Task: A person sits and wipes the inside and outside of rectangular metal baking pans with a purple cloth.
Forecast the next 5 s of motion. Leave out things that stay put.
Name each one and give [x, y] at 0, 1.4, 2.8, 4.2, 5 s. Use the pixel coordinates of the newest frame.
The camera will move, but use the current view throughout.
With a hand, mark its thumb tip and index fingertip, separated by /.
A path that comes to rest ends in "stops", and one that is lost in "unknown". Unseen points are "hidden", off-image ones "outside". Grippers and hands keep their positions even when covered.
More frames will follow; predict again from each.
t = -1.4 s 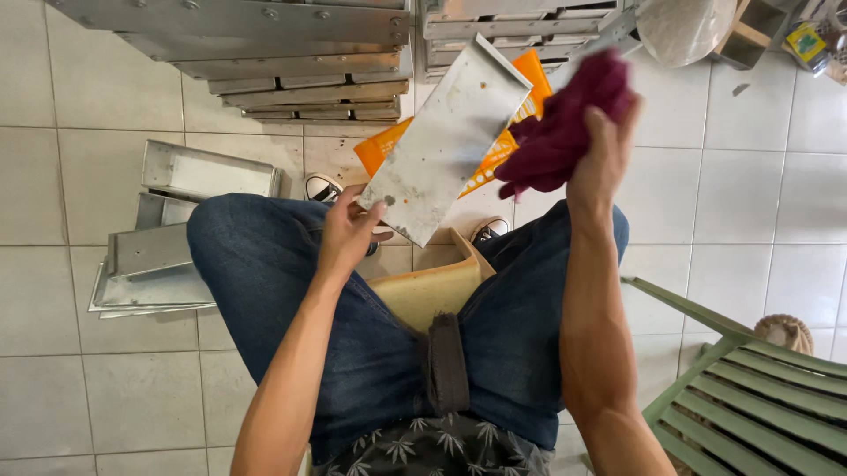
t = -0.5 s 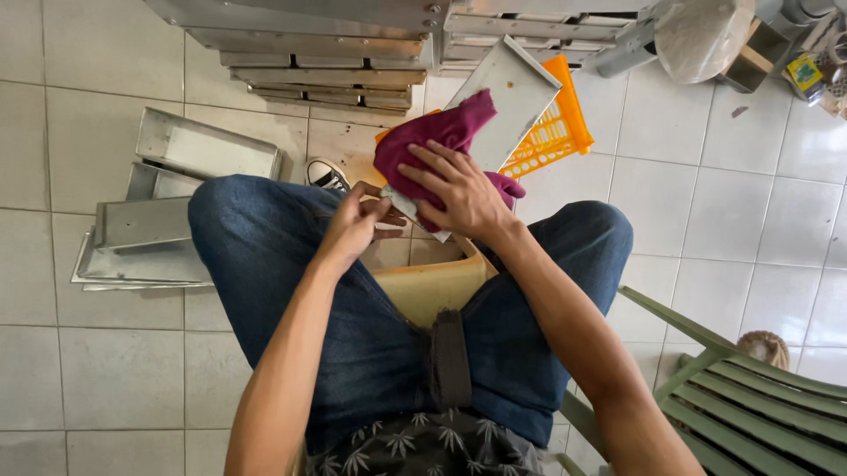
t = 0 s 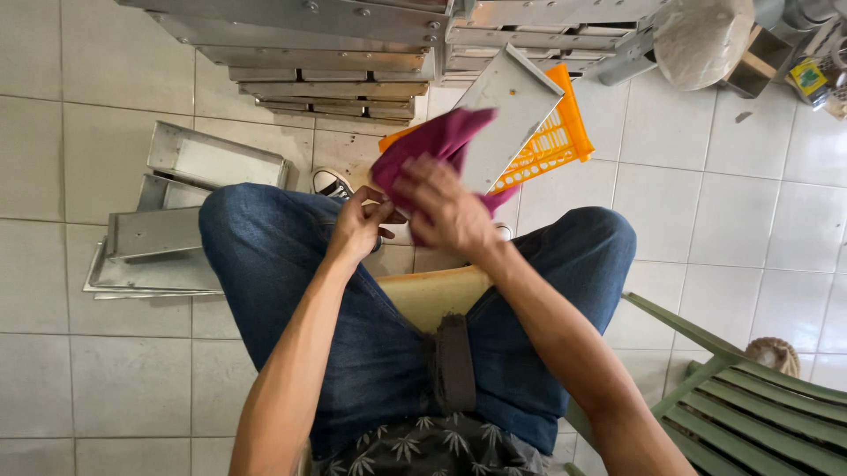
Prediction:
purple cloth: [430, 159] [426, 185] [525, 197] [602, 187] [486, 139]
flat rectangular metal pan lid: [476, 139] [487, 141] [505, 133] [474, 153] [464, 156]
left hand: [390, 202]/[389, 194] [395, 203]/[395, 190] [499, 219]/[454, 139] [401, 202]/[396, 188] [401, 198]/[396, 199]
right hand: [419, 208]/[401, 175] [436, 240]/[413, 227] [546, 174]/[543, 170] [659, 166]/[635, 146] [453, 172]/[450, 139]

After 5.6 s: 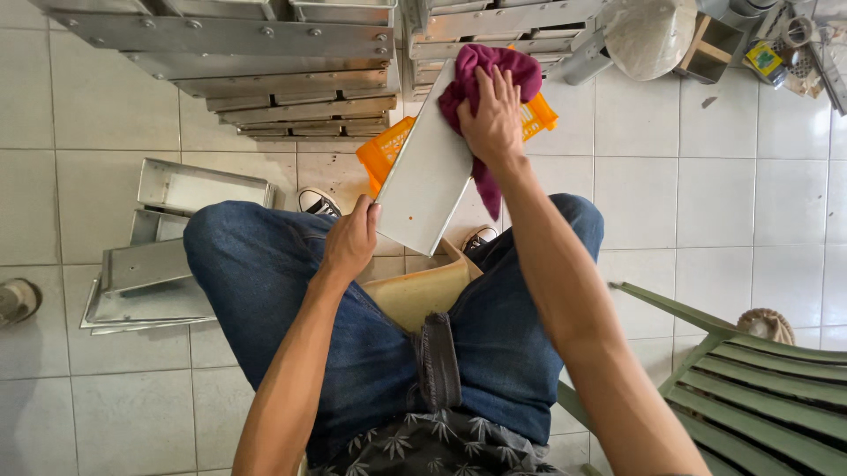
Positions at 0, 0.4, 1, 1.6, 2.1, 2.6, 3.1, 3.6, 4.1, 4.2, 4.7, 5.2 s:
purple cloth: [490, 90] [422, 181] [459, 109] [470, 91] [447, 144] [419, 206] [564, 102] [481, 112] [473, 122] [484, 111] [474, 159] [582, 106]
flat rectangular metal pan lid: [433, 161] [445, 145] [434, 160] [433, 159] [441, 150] [450, 151] [447, 152] [436, 156] [443, 147] [444, 149] [450, 160] [440, 159]
left hand: [378, 208]/[371, 216] [379, 203]/[378, 209] [379, 206]/[378, 210] [384, 210]/[381, 208] [382, 206]/[383, 210] [388, 213]/[393, 221] [391, 210]/[382, 217] [388, 206]/[381, 211] [389, 204]/[384, 209] [391, 203]/[385, 208] [389, 205]/[385, 211] [378, 204]/[373, 216]
right hand: [462, 106]/[475, 70] [412, 226]/[395, 198] [435, 154]/[428, 116] [450, 115]/[452, 70] [428, 192]/[409, 158] [437, 245]/[419, 253] [562, 111]/[571, 81] [462, 133]/[477, 105] [460, 143]/[475, 113] [468, 125]/[486, 94] [458, 197]/[469, 154] [590, 99]/[579, 88]

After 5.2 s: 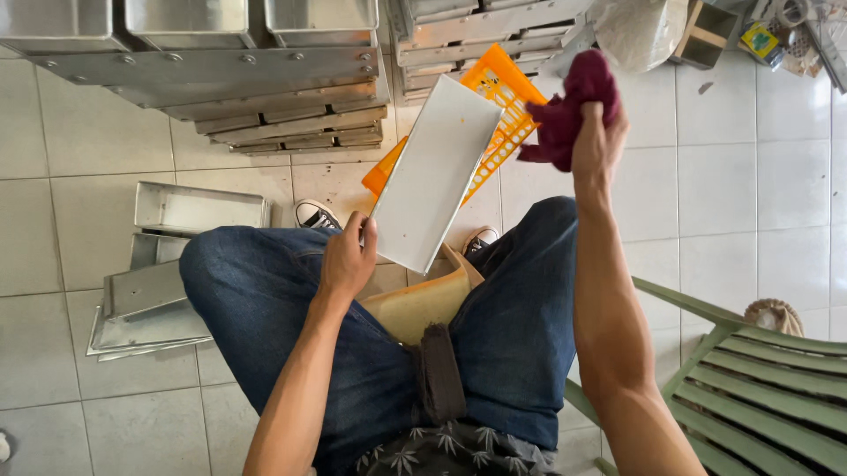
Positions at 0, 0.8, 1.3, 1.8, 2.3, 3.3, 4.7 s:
purple cloth: [576, 112] [450, 217] [495, 164] [469, 196] [484, 175] [477, 161] [478, 149]
flat rectangular metal pan lid: [434, 173] [400, 164] [420, 182] [424, 187] [418, 187] stops
left hand: [374, 222]/[369, 234] [367, 210]/[369, 213] [396, 240]/[379, 229] [393, 234]/[379, 232] [392, 236]/[380, 230] stops
right hand: [583, 105]/[571, 94] [450, 202]/[459, 187] [498, 144]/[512, 131] [466, 199]/[465, 182] [474, 175]/[479, 158] [483, 155]/[474, 144] [486, 139]/[474, 127]

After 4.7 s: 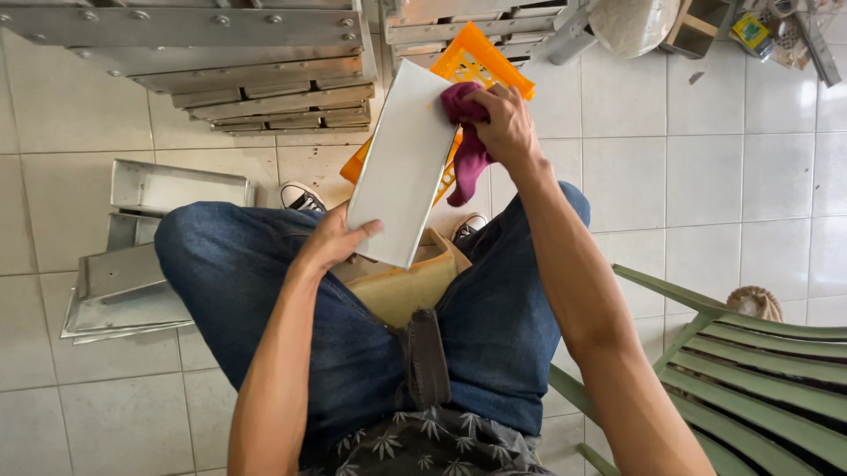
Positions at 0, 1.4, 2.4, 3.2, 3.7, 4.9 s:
purple cloth: [467, 132] [425, 96] [379, 219] [444, 157] [429, 167] [542, 143]
left hand: [380, 222]/[373, 215] [350, 189]/[371, 191] [360, 195]/[368, 185] [350, 196]/[351, 181] [416, 249]/[386, 204] [349, 189]/[348, 180]
right hand: [476, 121]/[464, 108] [403, 109]/[416, 69] [393, 254]/[387, 221] [456, 182]/[461, 139] [462, 162]/[468, 138] [579, 130]/[562, 120]

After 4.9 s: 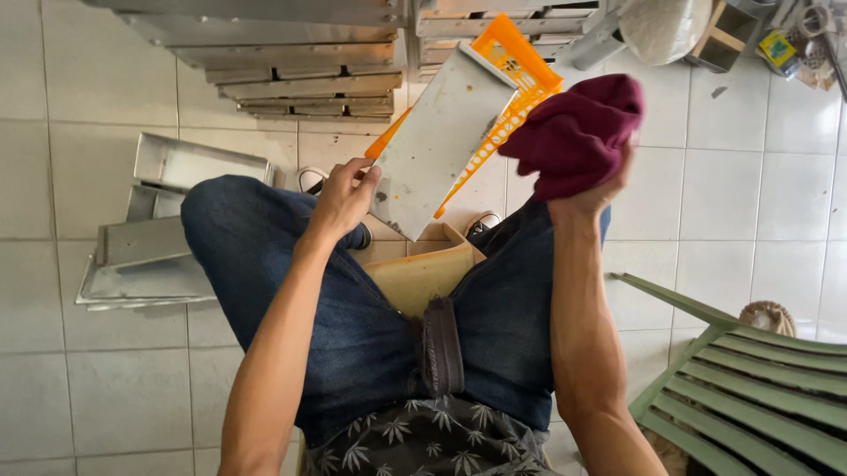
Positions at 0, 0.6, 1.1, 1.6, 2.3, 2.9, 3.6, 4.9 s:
purple cloth: [577, 135] [461, 109] [464, 78] [407, 151] [480, 96] [490, 102] [537, 100] [270, 121]
flat rectangular metal pan lid: [439, 140] [427, 146] [432, 140] [450, 142] [445, 151] [447, 154] [455, 151] [77, 282]
left hand: [378, 169]/[376, 161] [359, 187]/[362, 188] [354, 184]/[361, 178] [362, 190]/[368, 182] [377, 195]/[372, 180] [372, 192]/[369, 176] [377, 191]/[373, 177] [60, 330]/[45, 330]
right hand: [617, 123]/[598, 113] [427, 134]/[436, 101] [428, 101]/[435, 63] [368, 187]/[373, 149] [445, 115]/[463, 75] [465, 131]/[477, 89] [537, 121]/[552, 82] [260, 96]/[272, 90]

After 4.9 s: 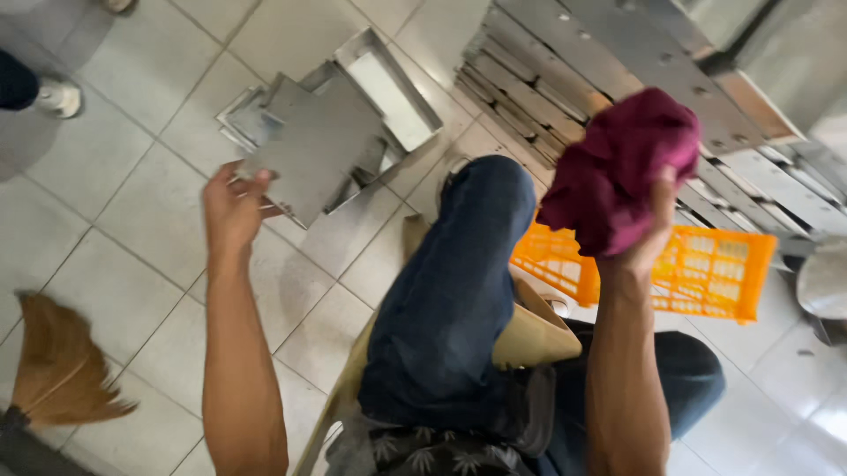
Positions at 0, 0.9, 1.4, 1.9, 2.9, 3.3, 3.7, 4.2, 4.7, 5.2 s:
purple cloth: [619, 172] [380, 82] [376, 81] [558, 127] [789, 172] [842, 457] outside [795, 387] [820, 377] outside
flat rectangular metal pan lid: [315, 145] [323, 120] [340, 97] stops
three-compartment metal loaf pan: [787, 59] [787, 59] [787, 59] [787, 59] outside [814, 196] [755, 307] [715, 255] [700, 260] [717, 277]
left hand: [268, 170]/[251, 158] [292, 82]/[284, 57] [295, 111]/[293, 106] [391, 12]/[394, 5] outside [534, 209]/[502, 142] [593, 348]/[537, 263] [571, 270]/[541, 218] [581, 246]/[563, 226] [598, 279]/[571, 249]
right hand: [652, 159]/[639, 149] [374, 78]/[390, 67] [372, 83]/[388, 64] [576, 131]/[591, 109] [825, 140]/[825, 150] [837, 443]/outside [831, 467]/[837, 463] [793, 376]/[804, 370] [804, 375]/[822, 368] outside

